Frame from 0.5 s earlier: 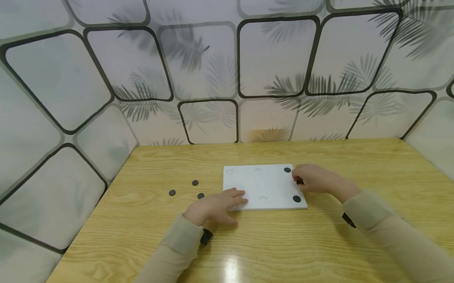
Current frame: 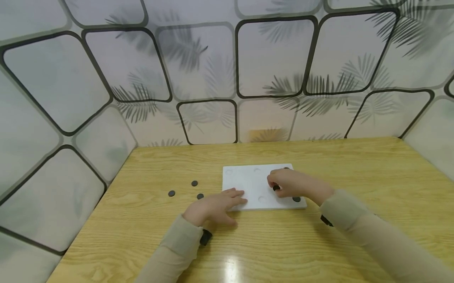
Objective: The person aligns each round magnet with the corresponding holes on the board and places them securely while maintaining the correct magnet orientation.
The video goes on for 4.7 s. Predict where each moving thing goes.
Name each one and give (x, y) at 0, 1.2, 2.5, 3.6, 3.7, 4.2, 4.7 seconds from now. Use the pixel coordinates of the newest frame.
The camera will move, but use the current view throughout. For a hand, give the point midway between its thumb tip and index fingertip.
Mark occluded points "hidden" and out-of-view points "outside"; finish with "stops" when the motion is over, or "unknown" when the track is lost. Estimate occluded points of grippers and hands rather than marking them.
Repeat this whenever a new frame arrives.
round black magnet: (276, 188) (263, 198) stops
right hand: (275, 190) (261, 200) (258, 200) (286, 192) (287, 192) (291, 200) (291, 203)

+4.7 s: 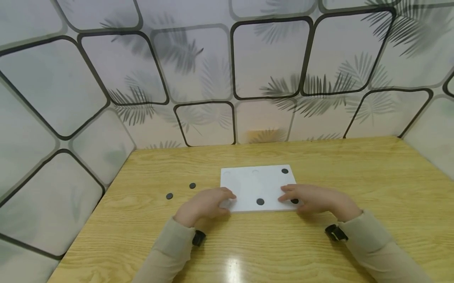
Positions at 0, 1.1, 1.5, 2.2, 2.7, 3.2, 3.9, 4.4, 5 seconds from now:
left hand: (232, 205) (202, 184) (201, 190) (199, 203) stops

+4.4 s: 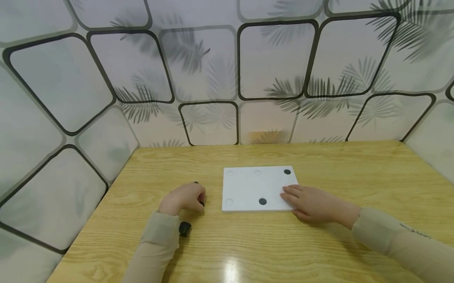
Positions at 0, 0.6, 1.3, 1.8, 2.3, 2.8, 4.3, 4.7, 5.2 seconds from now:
round black magnet: (203, 204) (203, 202) (212, 194) (215, 184) (226, 187) (229, 196) (230, 201) stops
left hand: (200, 205) (202, 204) (212, 195) (216, 187) (226, 188) (228, 198) (230, 203) (229, 203) (225, 201)

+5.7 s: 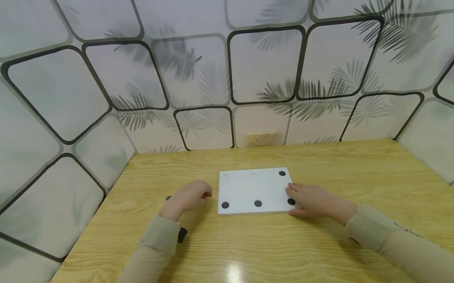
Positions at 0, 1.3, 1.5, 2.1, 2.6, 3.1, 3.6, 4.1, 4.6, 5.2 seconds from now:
round black magnet: hidden hidden (194, 188) hidden hidden (207, 182) (215, 178) (226, 176) (240, 175) (255, 176)
left hand: (207, 199) (193, 188) (192, 188) (192, 188) (195, 190) (206, 184) (214, 181) (225, 178) (238, 176) (252, 176)

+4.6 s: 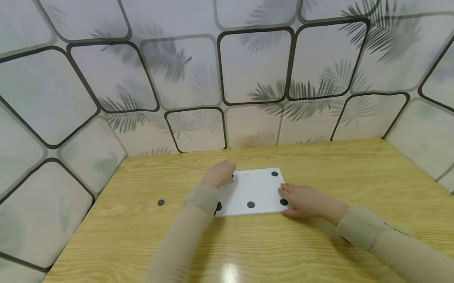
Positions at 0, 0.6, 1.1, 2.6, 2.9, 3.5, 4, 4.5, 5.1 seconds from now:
round black magnet: (233, 176) (248, 177) stops
round black magnet: (161, 202) (161, 202) (161, 202) hidden (162, 200) (163, 200) (168, 200) (197, 183) hidden
left hand: (231, 177) (245, 177) (246, 175) (168, 198) (162, 203) (163, 202) (168, 200) (196, 185) unknown

